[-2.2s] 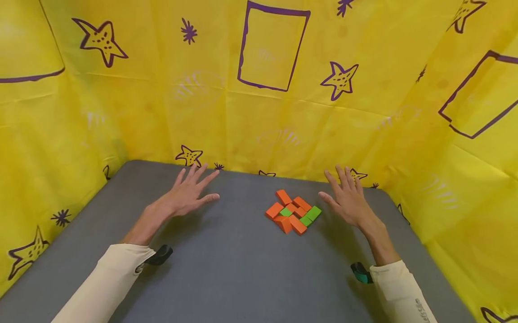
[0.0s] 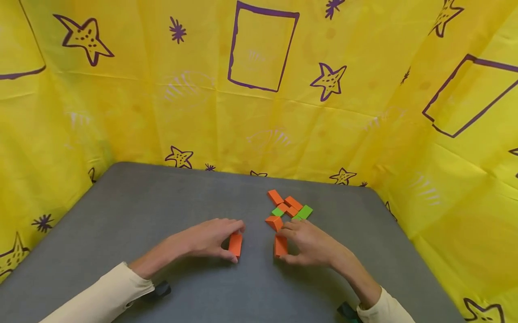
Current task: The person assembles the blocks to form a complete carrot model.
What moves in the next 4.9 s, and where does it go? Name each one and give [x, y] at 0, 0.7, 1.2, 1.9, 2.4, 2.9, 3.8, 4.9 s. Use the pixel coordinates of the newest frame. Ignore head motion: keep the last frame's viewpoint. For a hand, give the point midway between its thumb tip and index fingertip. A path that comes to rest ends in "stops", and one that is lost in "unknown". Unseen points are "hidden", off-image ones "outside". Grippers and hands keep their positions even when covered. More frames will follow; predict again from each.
orange rectangular block: [236, 244] [242, 257] stops
orange rectangular block: [281, 246] [255, 259] stops
left hand: [238, 251] [242, 267] [244, 262] [241, 259] [241, 259] [241, 260] [243, 281] [240, 276]
right hand: [276, 250] [249, 265] [245, 263] [243, 260] [242, 261] [242, 261] [289, 205] [290, 201]

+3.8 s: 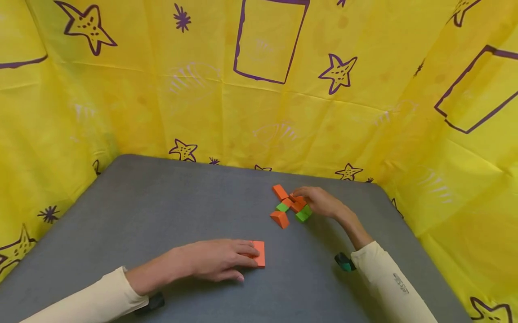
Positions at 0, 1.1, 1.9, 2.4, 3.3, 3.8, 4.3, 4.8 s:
orange rectangular block: [299, 199] [302, 194] [272, 253] stops
right hand: [295, 201] [295, 197] [261, 257] [255, 257] [288, 204] [288, 203] [290, 208] [294, 207]

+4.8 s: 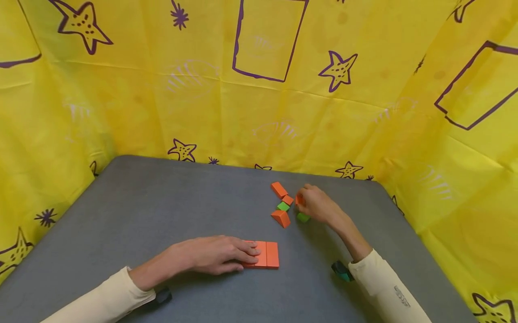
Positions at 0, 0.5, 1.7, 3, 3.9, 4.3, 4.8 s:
small orange square block: [299, 200] [279, 236] [253, 271] stops
small orange square block: [287, 199] [287, 199] [287, 199] [287, 200] [294, 203] [297, 205] [288, 228]
right hand: [296, 206] [275, 241] [245, 276] [285, 204] [291, 206] [292, 211] [284, 235]

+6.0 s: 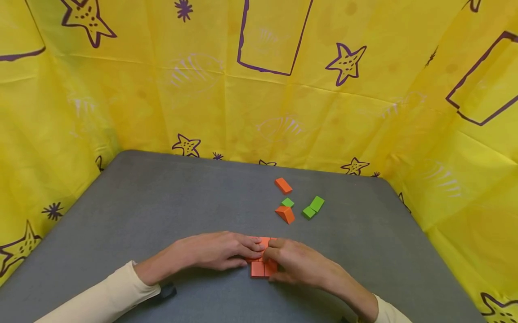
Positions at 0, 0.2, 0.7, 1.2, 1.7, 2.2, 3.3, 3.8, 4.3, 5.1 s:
orange rectangular block: [283, 185] [283, 185] [283, 185] [283, 185] [293, 190] [296, 191] [287, 222] [265, 283] stops
right hand: [266, 277] [266, 277] [266, 257] [284, 192] [290, 195] [294, 196] [288, 233] [267, 293] [263, 296] [262, 296]

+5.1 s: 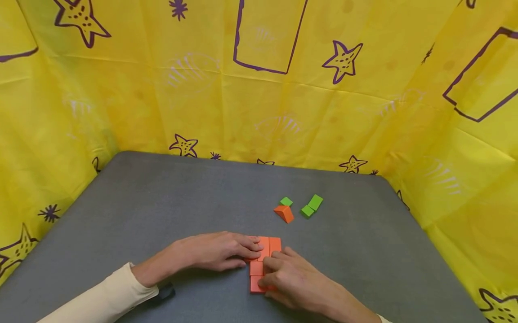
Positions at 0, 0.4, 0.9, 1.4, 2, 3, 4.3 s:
orange triangular block: [284, 213] [284, 213] [284, 213] [282, 213] [291, 230] [290, 239] [262, 297]
right hand: [261, 296] [260, 295] [261, 278] [280, 221] [286, 231] [286, 245] [262, 304]

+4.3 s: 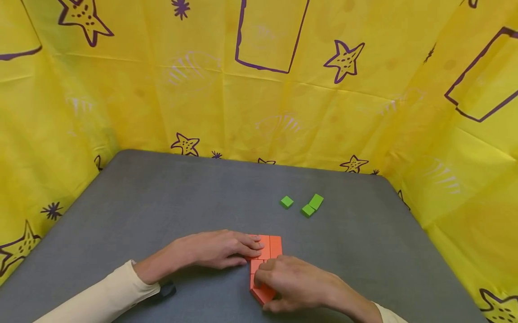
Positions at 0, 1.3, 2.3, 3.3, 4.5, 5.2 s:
green rectangular block: [316, 201] [316, 201] [322, 206] [293, 216] [261, 230] [262, 230]
right hand: [262, 302] [275, 249] [324, 210] [296, 217] [262, 230] [263, 230]

